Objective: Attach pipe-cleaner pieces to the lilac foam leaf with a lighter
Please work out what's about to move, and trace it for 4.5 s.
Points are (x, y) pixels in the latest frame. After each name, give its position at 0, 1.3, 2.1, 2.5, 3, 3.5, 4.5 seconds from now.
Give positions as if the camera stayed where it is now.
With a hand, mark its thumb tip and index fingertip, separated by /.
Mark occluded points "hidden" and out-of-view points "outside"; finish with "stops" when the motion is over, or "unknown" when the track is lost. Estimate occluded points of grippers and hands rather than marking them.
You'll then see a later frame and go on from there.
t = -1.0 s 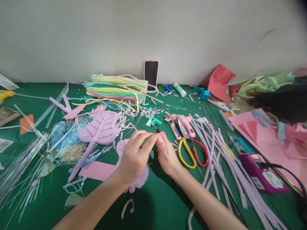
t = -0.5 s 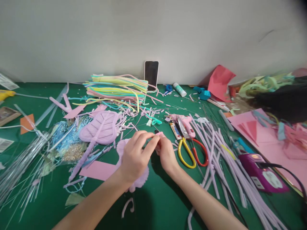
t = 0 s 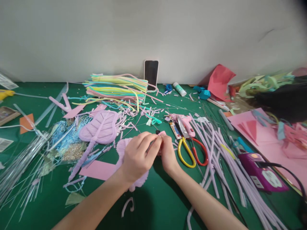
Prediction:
orange lighter: (158, 133) (160, 131) (162, 127) (163, 126) (164, 125) (166, 124) (168, 122)
thin lilac strip: hidden (137, 128) (142, 130) (147, 129) stops
left hand: (155, 144)/(162, 138) (128, 135)/(125, 138) (129, 140)/(132, 139) (131, 141)/(133, 141) stops
right hand: (161, 131)/(159, 145) (156, 130)/(161, 126) (159, 124)/(165, 122) (159, 125)/(165, 122) (160, 124)/(167, 120) (162, 123)/(167, 120) (166, 122)/(171, 118)

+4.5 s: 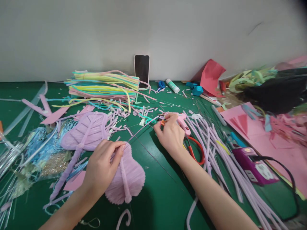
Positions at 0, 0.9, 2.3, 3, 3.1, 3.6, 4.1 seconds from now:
orange lighter: (163, 122) (161, 123) (158, 125) (157, 126) (156, 127) stops
right hand: (160, 122)/(165, 117) (159, 123)/(164, 119) (155, 125)/(160, 121) (153, 126)/(158, 123) (153, 126)/(158, 123) (152, 127)/(156, 124) (151, 128)/(154, 125)

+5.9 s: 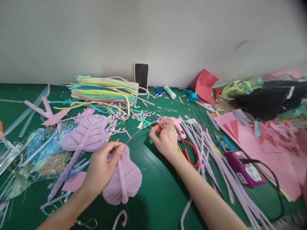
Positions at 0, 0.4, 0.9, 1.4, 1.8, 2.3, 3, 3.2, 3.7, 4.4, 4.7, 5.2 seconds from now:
orange lighter: (157, 128) (159, 128) (160, 127) (162, 127) (163, 126) (165, 126) (165, 126) (163, 126) (158, 128) (156, 133) stops
right hand: (153, 128)/(160, 126) (155, 127)/(162, 126) (156, 127)/(164, 124) (159, 125)/(166, 123) (160, 124)/(167, 123) (161, 124)/(169, 123) (161, 124)/(169, 123) (160, 124)/(167, 123) (153, 128)/(161, 126) (151, 131)/(160, 129) (152, 132)/(159, 129) (155, 131)/(161, 127)

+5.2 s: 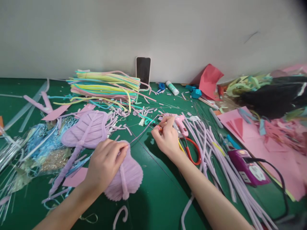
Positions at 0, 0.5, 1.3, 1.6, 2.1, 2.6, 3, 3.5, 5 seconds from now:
orange lighter: (160, 128) (160, 128) (159, 127) (159, 127) (158, 127) (157, 128) (156, 128) (156, 129) (151, 132)
thin lilac strip: (142, 133) (142, 133) (142, 132) (142, 132) (142, 132) (142, 132) (141, 132) (139, 131) (136, 132)
right hand: (156, 127)/(163, 124) (157, 127)/(163, 124) (155, 127)/(161, 124) (155, 126)/(161, 124) (154, 126)/(160, 125) (153, 127)/(159, 125) (152, 128)/(158, 125) (152, 128)/(158, 125) (146, 131)/(153, 129)

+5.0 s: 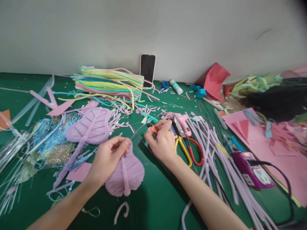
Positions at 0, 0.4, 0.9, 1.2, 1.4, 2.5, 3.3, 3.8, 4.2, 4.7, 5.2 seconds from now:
orange lighter: (154, 130) (157, 129) (163, 125) (163, 125) (163, 124) (162, 131) (162, 130) (167, 128) (166, 124) (166, 122) (169, 121)
thin lilac strip: (139, 130) (140, 129) (141, 128) (142, 127) (142, 127) (137, 122) (137, 122) (138, 123) (138, 123) (138, 123) (142, 127)
left hand: (130, 141)/(130, 146) (130, 141)/(130, 146) (130, 140)/(130, 147) (130, 141)/(130, 148) (130, 141)/(129, 148) (125, 137)/(124, 143) (125, 137)/(124, 145) (126, 139)/(124, 143) (127, 139)/(125, 142) (127, 139)/(125, 142) (128, 140)/(127, 145)
right hand: (149, 129)/(156, 127) (152, 127)/(159, 126) (161, 123)/(167, 122) (160, 122)/(167, 122) (160, 122)/(168, 122) (148, 140)/(164, 125) (155, 134)/(160, 133) (161, 129)/(167, 134) (163, 124)/(167, 135) (164, 123)/(170, 135) (169, 122)/(173, 130)

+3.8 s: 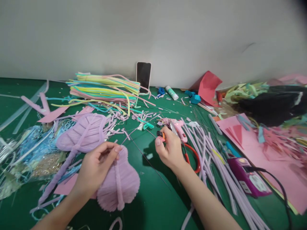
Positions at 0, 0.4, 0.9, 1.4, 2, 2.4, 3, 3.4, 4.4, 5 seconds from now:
orange lighter: (163, 135) (161, 131) (162, 129) (164, 128) (166, 129) (165, 129) (164, 127) stops
thin lilac strip: (133, 130) (133, 130) (133, 131) (137, 134) (139, 134) (139, 134) (140, 134) (143, 136) (145, 140) (146, 142)
left hand: (120, 147)/(119, 151) (121, 147)/(120, 151) (121, 147)/(120, 151) (123, 149)/(122, 153) (123, 149)/(122, 153) (123, 150)/(122, 154) (123, 153)/(122, 155) (123, 155)/(125, 157) (124, 159)/(126, 161) (124, 162)/(128, 161)
right hand: (156, 137)/(163, 142) (158, 132)/(163, 143) (160, 130)/(166, 143) (165, 129)/(169, 137) (163, 128)/(166, 135) (162, 128)/(166, 135) (161, 128)/(164, 135) (161, 128)/(164, 135) (163, 127)/(165, 134) (163, 127)/(166, 134)

